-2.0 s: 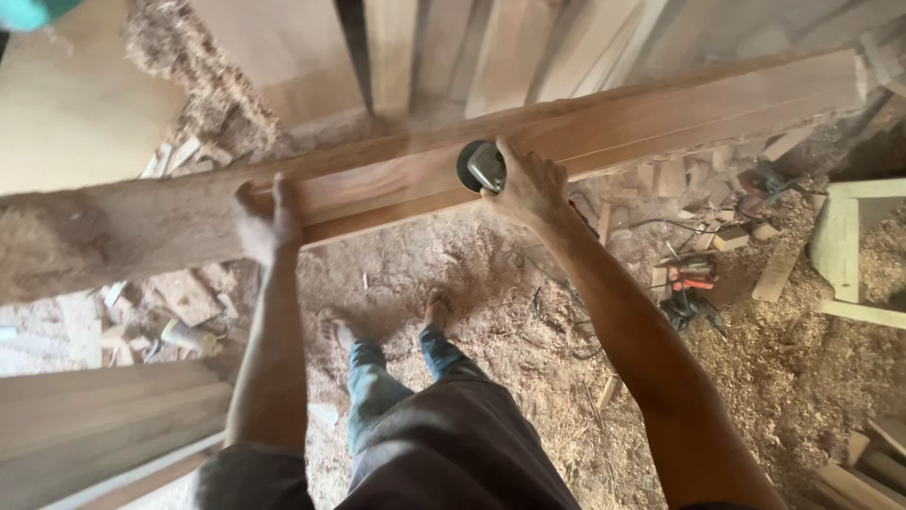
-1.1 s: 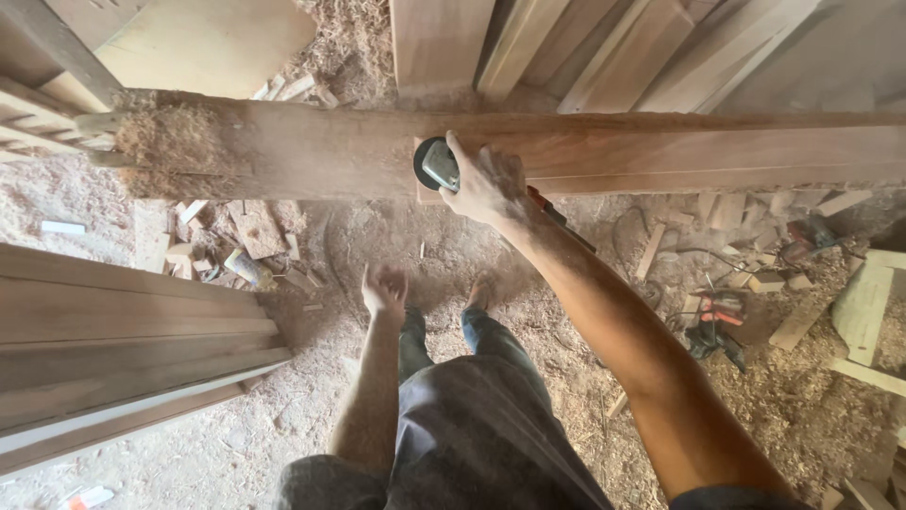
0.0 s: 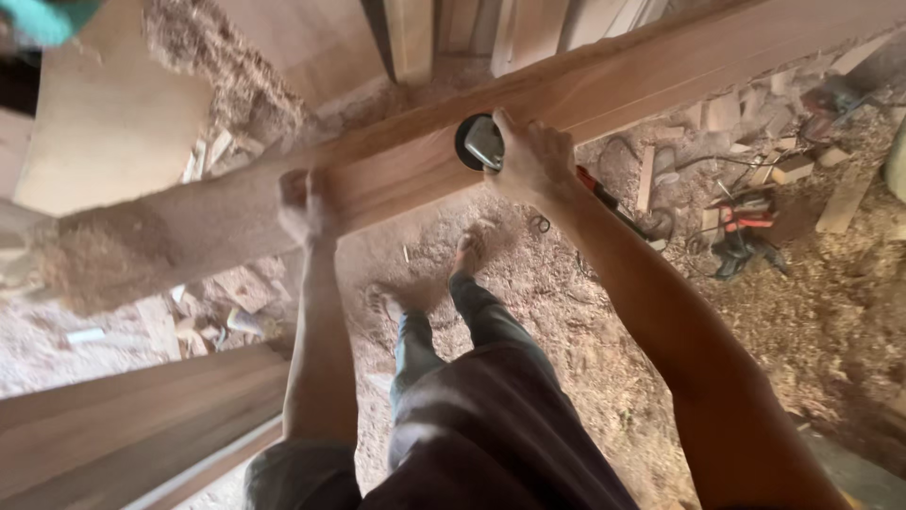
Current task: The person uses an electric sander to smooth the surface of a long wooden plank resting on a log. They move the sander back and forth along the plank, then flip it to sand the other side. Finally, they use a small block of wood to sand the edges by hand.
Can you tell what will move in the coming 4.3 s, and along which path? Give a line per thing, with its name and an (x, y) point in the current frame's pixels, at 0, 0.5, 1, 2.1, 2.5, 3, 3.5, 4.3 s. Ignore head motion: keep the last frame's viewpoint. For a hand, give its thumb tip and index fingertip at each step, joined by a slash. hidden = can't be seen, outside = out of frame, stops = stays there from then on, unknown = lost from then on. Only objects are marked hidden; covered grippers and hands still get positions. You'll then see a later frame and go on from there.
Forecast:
red electric disc sander: (518, 157) (697, 90) (694, 234) (339, 295) (377, 271) (575, 188) (442, 241) (407, 243)
long smooth wooden plank: (595, 102) (690, 79) (676, 75) (495, 116) (500, 104) (537, 105) (529, 102) (558, 68)
left hand: (313, 171)/(307, 175) (314, 185)/(308, 190) (320, 193)/(311, 194) (333, 190)/(326, 184) (330, 191)/(322, 192) (310, 203)/(289, 205) (334, 194)/(271, 187) (334, 183)/(298, 203)
right hand: (497, 176)/(501, 118) (659, 111)/(693, 52) (711, 199)/(718, 196) (321, 311)/(324, 252) (352, 282)/(363, 231) (554, 198)/(575, 155) (425, 249)/(433, 197) (388, 257)/(386, 210)

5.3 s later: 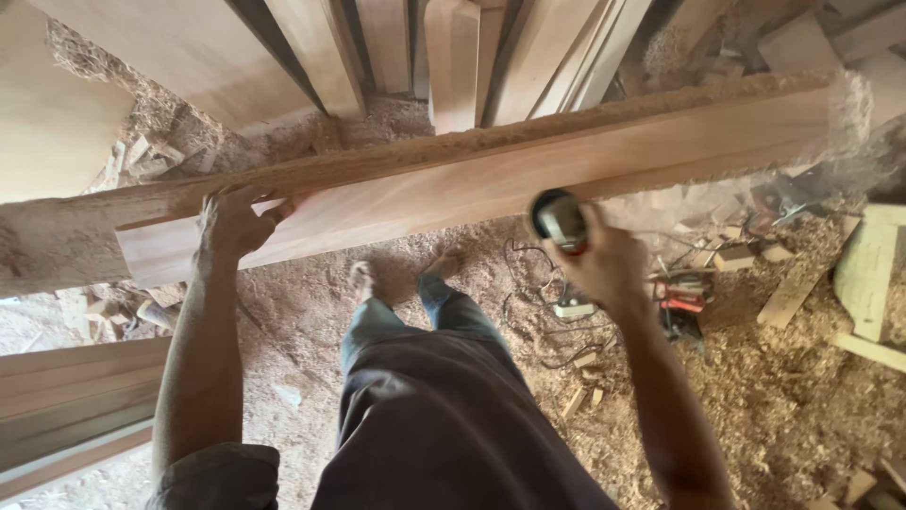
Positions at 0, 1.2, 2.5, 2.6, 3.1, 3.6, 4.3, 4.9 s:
red electric disc sander: (573, 241) (624, 216) (630, 212) (608, 217) (601, 242) (632, 341) (656, 211) (570, 175)
long smooth wooden plank: (495, 178) (474, 171) (498, 160) (491, 159) (474, 153) (466, 157) (480, 150) (482, 149)
left hand: (294, 209)/(270, 192) (375, 166)/(319, 142) (425, 148)/(394, 131) (420, 147)/(396, 134) (441, 227)/(442, 129) (372, 233)/(382, 151) (390, 187)/(392, 159) (395, 189)/(386, 152)
right hand: (552, 246)/(581, 208) (600, 227)/(624, 178) (610, 220)/(632, 176) (588, 226)/(609, 182) (572, 233)/(614, 212) (647, 299)/(680, 310) (617, 194)/(661, 151) (537, 181)/(563, 114)

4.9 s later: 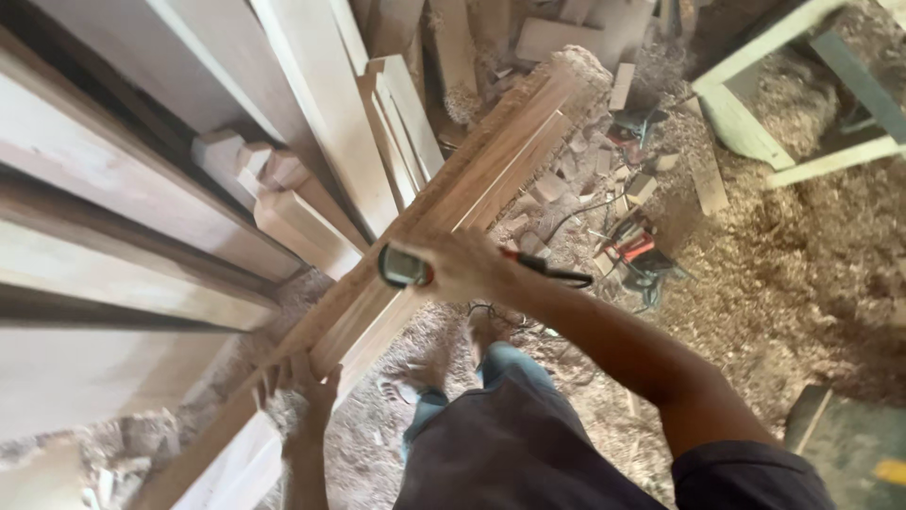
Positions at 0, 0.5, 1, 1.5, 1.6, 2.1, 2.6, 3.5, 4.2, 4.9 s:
red electric disc sander: (436, 269) (527, 167) (578, 63) (546, 70) (526, 99) (560, 65) (570, 61) (463, 232) (402, 287) (518, 133)
long smooth wooden plank: (375, 290) (385, 266) (399, 248) (391, 248) (391, 245) (391, 247) (394, 253) (354, 325) (340, 336) (335, 323)
left hand: (337, 374)/(307, 356) (332, 365)/(286, 359) (334, 369)/(289, 361) (333, 373)/(287, 367) (336, 375)/(291, 370) (326, 383)/(285, 379) (337, 370)/(298, 366) (250, 470)/(188, 475) (252, 473)/(198, 496) (260, 447)/(241, 444)
right hand: (418, 293)/(395, 238) (508, 192)/(490, 138) (554, 92)/(550, 39) (529, 100)/(518, 47) (510, 129)/(488, 80) (545, 97)/(533, 46) (548, 96)/(541, 36) (446, 258)/(423, 212) (396, 311)/(371, 267) (497, 164)/(493, 105)

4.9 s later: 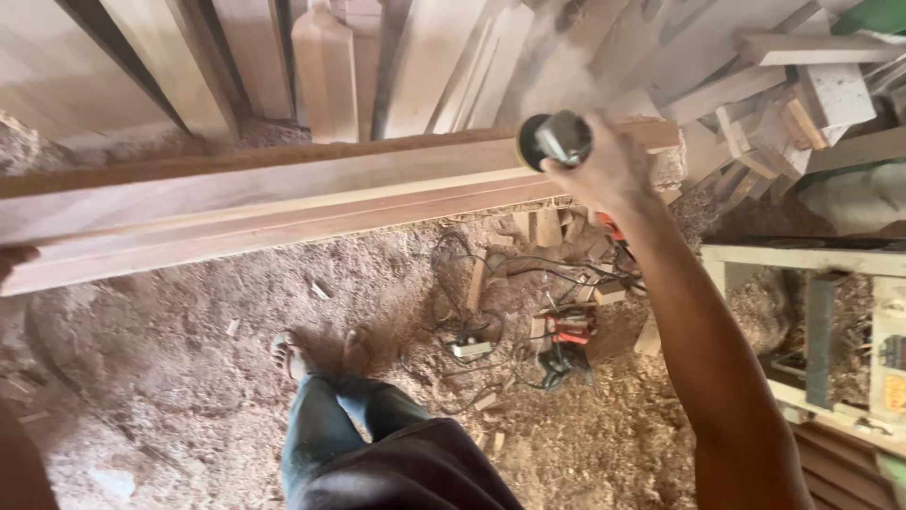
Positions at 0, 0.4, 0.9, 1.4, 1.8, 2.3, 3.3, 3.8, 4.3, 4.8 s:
red electric disc sander: (583, 164) (650, 160) (452, 171) (264, 201) (169, 222) (198, 216) (501, 184) (361, 202) (168, 239) (30, 271)
long smooth wooden plank: (276, 191) (287, 192) (279, 194) (227, 203) (252, 201) (276, 196) (321, 186) (316, 189) (255, 209) (195, 234)
left hand: (93, 230)/(74, 214) (99, 229)/(92, 221) (107, 239)/(14, 221) (106, 267)/(18, 205) (8, 280)/outside (5, 280)/outside (18, 283)/outside (18, 284)/outside (4, 298)/outside outside
right hand: (547, 173)/(582, 126) (611, 160)/(637, 135) (423, 187)/(441, 134) (235, 227)/(241, 168) (150, 250)/(157, 186) (181, 242)/(184, 166) (463, 189)/(501, 153) (332, 226)/(353, 170) (139, 266)/(147, 203) (4, 302)/(5, 222)

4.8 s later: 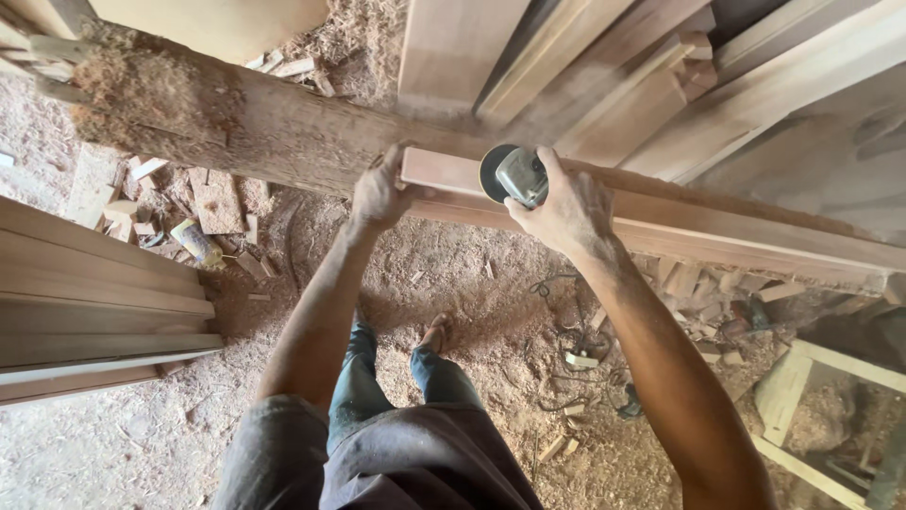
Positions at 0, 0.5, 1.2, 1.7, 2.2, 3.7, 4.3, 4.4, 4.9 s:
red electric disc sander: (542, 193) (465, 167) (457, 163) (493, 170) (526, 182) (667, 239) (722, 243) (722, 237) (602, 428)
long smooth wooden plank: (630, 210) (640, 211) (636, 212) (633, 204) (618, 207) (610, 216) (605, 205) (602, 201) (597, 190)
left hand: (434, 180)/(413, 148) (438, 181)/(421, 138) (438, 182)/(417, 134) (408, 174)/(407, 122) (397, 122)/(394, 135) (406, 130)/(392, 122) (407, 129)/(398, 121) (402, 129)/(388, 119) (405, 281)/(398, 269)
right hand: (513, 206)/(541, 151) (454, 191)/(480, 125) (447, 188)/(473, 130) (469, 190)/(503, 139) (485, 199)/(521, 152) (599, 235)/(642, 207) (651, 238)/(695, 215) (661, 234)/(710, 209) (593, 400)/(573, 399)

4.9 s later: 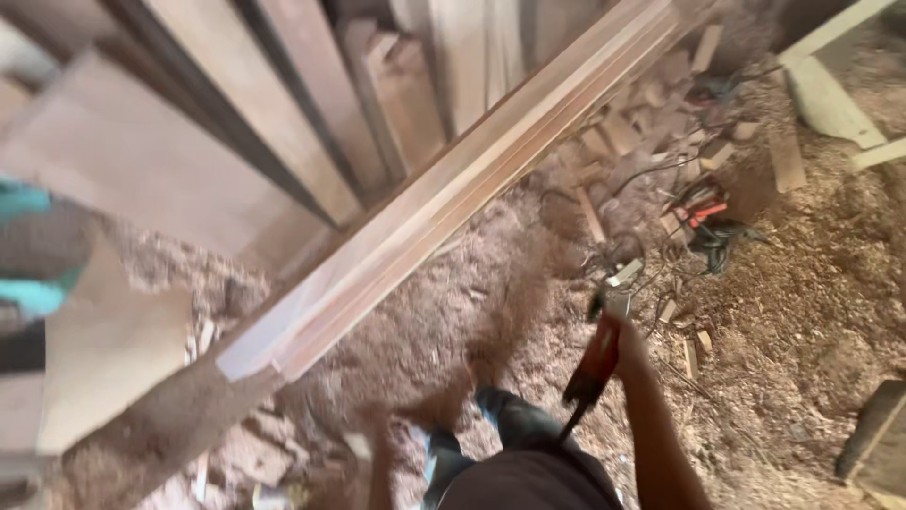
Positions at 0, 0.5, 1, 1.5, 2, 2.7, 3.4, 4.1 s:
red electric disc sander: (600, 348) (575, 365) (333, 465) outside (91, 470) outside stops
long smooth wooden plank: (450, 173) (450, 173) (450, 173) (450, 173) (450, 173) (450, 173) (418, 218) (456, 244)
left hand: (385, 391)/(376, 387) (520, 407)/(517, 388) (374, 457)/(388, 432) (230, 494)/(216, 487) (186, 449)/(143, 470) (223, 462)/(170, 495) (287, 334)/(321, 330) (317, 385)/(334, 354)
right hand: (609, 309)/(601, 321) (580, 309)/(569, 318) (347, 376)/(360, 363) (383, 440)/(381, 419) (531, 452)/(551, 436) (505, 443)/(518, 429) (515, 206)/(508, 206) (539, 74)/(533, 88)

